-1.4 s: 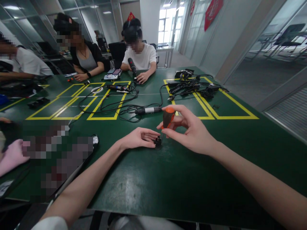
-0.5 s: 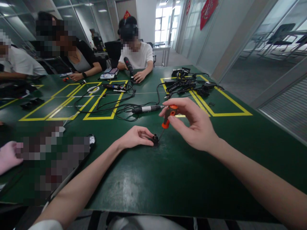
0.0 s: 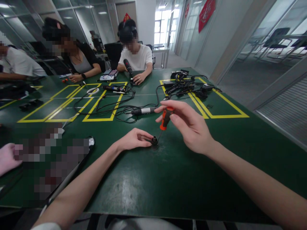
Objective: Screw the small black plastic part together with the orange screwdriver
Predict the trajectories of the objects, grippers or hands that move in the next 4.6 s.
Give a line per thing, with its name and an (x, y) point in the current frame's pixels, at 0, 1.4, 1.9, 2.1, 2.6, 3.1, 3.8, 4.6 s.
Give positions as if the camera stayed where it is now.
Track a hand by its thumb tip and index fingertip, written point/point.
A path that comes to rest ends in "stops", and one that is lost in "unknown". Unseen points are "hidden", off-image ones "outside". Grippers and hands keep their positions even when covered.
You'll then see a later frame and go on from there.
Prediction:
orange and black screwdriver: (165, 121) (166, 128) (169, 120) (172, 120) (173, 122) (173, 123) (173, 118) (173, 125)
left hand: (153, 148)/(155, 140) (155, 148)/(156, 144) (155, 150)/(157, 143) (155, 150)/(157, 143) (155, 151)/(157, 144) (154, 151)/(156, 143) (159, 156)/(158, 144) (159, 152)/(155, 146)
right hand: (170, 116)/(158, 108) (172, 115)/(166, 127) (174, 104)/(169, 123) (179, 102)/(170, 121) (181, 107)/(171, 122) (179, 109)/(171, 122) (177, 103)/(173, 126) (181, 112)/(173, 124)

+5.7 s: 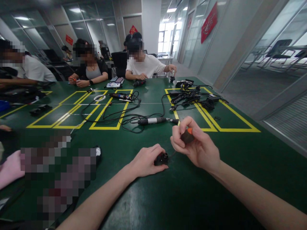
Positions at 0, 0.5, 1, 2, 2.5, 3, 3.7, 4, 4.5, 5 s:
orange and black screwdriver: (185, 139) (190, 140) (176, 147) (182, 157) (176, 153) (182, 143) (171, 147) (182, 149) (175, 144) (176, 144)
right hand: (190, 125)/(185, 137) (173, 138)/(183, 144) (163, 147)/(170, 152) (166, 158)/(177, 163) (168, 157)/(167, 165) (171, 150)/(165, 153) (168, 154)/(166, 160) (169, 154)/(172, 156) (170, 151)/(168, 157) (170, 152)/(170, 154)

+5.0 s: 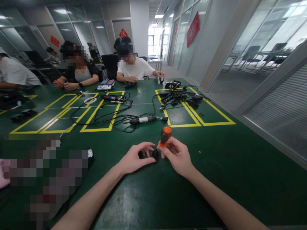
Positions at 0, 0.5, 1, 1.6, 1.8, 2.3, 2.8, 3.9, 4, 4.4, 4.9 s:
left hand: (155, 160)/(156, 149) (155, 159)/(155, 154) (155, 158)/(157, 153) (155, 158)/(156, 153) (155, 161)/(157, 152) (155, 162)/(157, 156) (155, 161)/(158, 148) (155, 157)/(158, 152) (155, 157)/(157, 153) (157, 160)/(155, 155) (157, 161)/(153, 156)

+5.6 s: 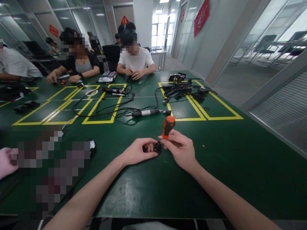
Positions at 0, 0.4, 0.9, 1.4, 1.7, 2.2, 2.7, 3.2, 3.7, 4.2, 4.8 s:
left hand: (158, 155)/(159, 148) (159, 155)/(159, 148) (158, 153)/(157, 146) (157, 151)/(157, 146) (157, 152)/(157, 146) (157, 152)/(157, 146) (157, 151)/(157, 146) stops

